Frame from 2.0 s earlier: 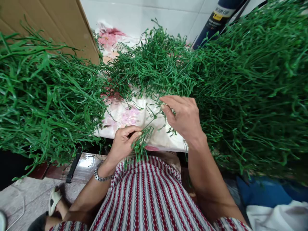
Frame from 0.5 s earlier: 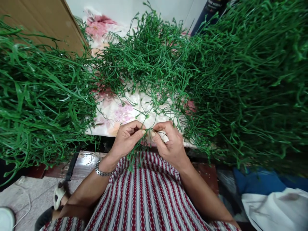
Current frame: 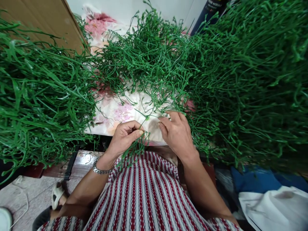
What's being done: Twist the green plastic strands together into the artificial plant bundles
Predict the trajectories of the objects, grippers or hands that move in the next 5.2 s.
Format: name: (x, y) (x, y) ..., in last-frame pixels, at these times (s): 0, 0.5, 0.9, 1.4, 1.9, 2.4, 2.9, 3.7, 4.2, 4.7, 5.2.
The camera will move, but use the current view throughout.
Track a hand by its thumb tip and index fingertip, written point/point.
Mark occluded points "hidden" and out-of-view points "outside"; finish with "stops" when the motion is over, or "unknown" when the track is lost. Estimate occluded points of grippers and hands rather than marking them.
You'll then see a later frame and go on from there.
left hand: (145, 131)/(143, 133) (147, 132)/(146, 134) (146, 128)/(144, 130) (149, 140)/(141, 145) (145, 131)/(143, 134) (147, 131)/(143, 135) (146, 134)/(143, 138) (148, 130)/(145, 133) (149, 129)/(143, 131) (148, 134)/(142, 136) (145, 126)/(142, 128)
right hand: (161, 123)/(159, 119) (155, 131)/(150, 127) (148, 131)/(148, 133) (147, 142)/(149, 146) (149, 131)/(148, 135) (147, 133)/(147, 135) (148, 132)/(149, 135) (153, 131)/(153, 134) (145, 135)/(145, 138) (145, 140)/(149, 145) (149, 132)/(147, 137)

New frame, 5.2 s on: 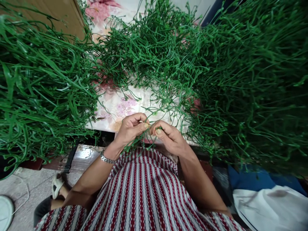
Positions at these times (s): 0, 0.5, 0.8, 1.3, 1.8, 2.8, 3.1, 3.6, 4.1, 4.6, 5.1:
small bunch of green plastic strands: (146, 136) (150, 134) (149, 135) (147, 139) (145, 140) (149, 138) (149, 133) (149, 133) (151, 135) (150, 127) (150, 136)
left hand: (152, 124)/(147, 125) (153, 123)/(150, 126) (152, 124)/(148, 125) (150, 122)/(147, 124) (150, 122)/(146, 125) (150, 120)/(148, 122) (150, 114)/(148, 115) (151, 114)/(148, 117) (153, 118)/(151, 118) (150, 128)/(151, 129) (153, 134)/(145, 138)
right hand: (155, 130)/(153, 135) (148, 130)/(150, 130) (149, 130)/(149, 130) (148, 132)/(147, 132) (147, 135)/(147, 135) (154, 131)/(152, 131) (155, 125)/(155, 129) (154, 123)/(153, 125) (151, 129)/(151, 131) (157, 133)/(152, 133) (151, 138)/(154, 143)

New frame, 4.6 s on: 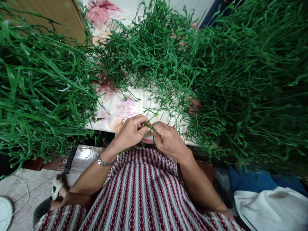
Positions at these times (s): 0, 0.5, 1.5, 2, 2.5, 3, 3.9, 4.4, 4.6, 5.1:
small bunch of green plastic strands: (149, 127) (149, 136) (150, 128) (147, 129) (146, 127) (146, 128) (144, 126) (147, 123) (147, 126) (149, 121)
left hand: (149, 128)/(150, 129) (152, 134)/(144, 138) (149, 121)/(147, 128) (151, 123)/(145, 129) (146, 117)/(145, 121) (146, 120)/(145, 125) (149, 99)/(147, 103) (151, 121)/(150, 115) (149, 119)/(147, 115) (146, 116)/(147, 118)
right hand: (156, 133)/(151, 133) (149, 137)/(153, 143) (154, 119)/(152, 124) (150, 127)/(155, 135) (151, 123)/(149, 131) (153, 127)/(149, 132) (146, 120)/(149, 122) (148, 121)/(147, 121) (150, 120)/(150, 114) (151, 119)/(152, 122)

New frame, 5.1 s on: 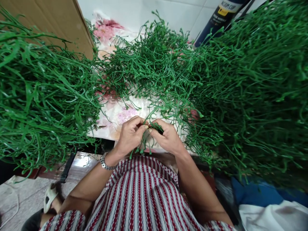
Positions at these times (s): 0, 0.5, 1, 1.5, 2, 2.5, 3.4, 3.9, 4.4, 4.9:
small bunch of green plastic strands: (149, 130) (149, 129) (149, 131) (148, 135) (149, 133) (148, 138) (149, 133) (149, 135) (148, 135) (146, 141)
left hand: (146, 125)/(147, 127) (145, 128)/(143, 133) (148, 131)/(145, 135) (147, 137)/(138, 141) (146, 131)/(144, 134) (139, 138)/(136, 143) (149, 126)/(145, 130) (149, 126)/(145, 127) (148, 123)/(144, 126) (146, 117)/(141, 121)
right hand: (150, 129)/(152, 131) (155, 133)/(150, 130) (153, 131)/(153, 133) (149, 136)/(154, 144) (146, 135)/(152, 139) (148, 141)/(149, 144) (144, 134)/(150, 136) (149, 135)/(149, 134) (147, 133)/(148, 131) (149, 140)/(150, 145)

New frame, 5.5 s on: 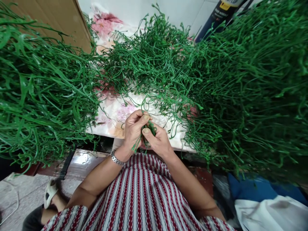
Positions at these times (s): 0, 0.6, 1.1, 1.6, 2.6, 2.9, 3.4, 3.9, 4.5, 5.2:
small bunch of green plastic strands: (149, 130) (145, 146) (235, 143) hidden hidden hidden hidden hidden hidden hidden
small bunch of green plastic strands: hidden hidden hidden hidden (156, 113) (156, 113) (160, 116) (153, 120) (132, 126) (144, 127)
left hand: (150, 115)/(146, 117) (142, 104)/(136, 110) (142, 116)/(137, 116) (142, 122)/(139, 124) (117, 147)/(120, 134) (128, 120)/(136, 111) (161, 107)/(150, 113) (150, 116)/(138, 120) (134, 129)/(136, 132) (139, 121)/(141, 127)
right hand: (143, 128)/(146, 134) (141, 146)/(145, 151) (220, 137)/(223, 134) (202, 141)/(222, 122) (161, 126)/(159, 122) (164, 126)/(160, 124) (166, 127)/(162, 128) (162, 124)/(159, 116) (186, 119)/(185, 111) (162, 134)/(159, 133)

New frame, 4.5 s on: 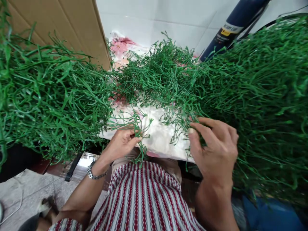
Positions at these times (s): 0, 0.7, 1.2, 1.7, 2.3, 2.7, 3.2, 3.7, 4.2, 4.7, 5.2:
small bunch of green plastic strands: (139, 133) (150, 135) (145, 135) (157, 144) (160, 146) (159, 150) (157, 147) (155, 147) (156, 151) (156, 148) (154, 155)
left hand: (141, 137)/(143, 139) (146, 129)/(148, 135) (153, 124)/(154, 129) (163, 150)/(156, 158) (159, 147)/(158, 148) (160, 151)/(159, 148) (154, 147)/(157, 150) (153, 147)/(156, 149) (158, 150)/(158, 155) (153, 146)/(153, 151) (154, 153)/(155, 156)
right hand: (188, 131)/(188, 123) (166, 143)/(164, 142) (151, 160)/(151, 160) (171, 148)/(169, 143) (171, 154)/(171, 140) (163, 152)/(161, 146) (160, 151)/(162, 147) (161, 150)/(160, 147) (160, 151)/(160, 150) (172, 144)/(169, 144) (158, 157)/(159, 158)

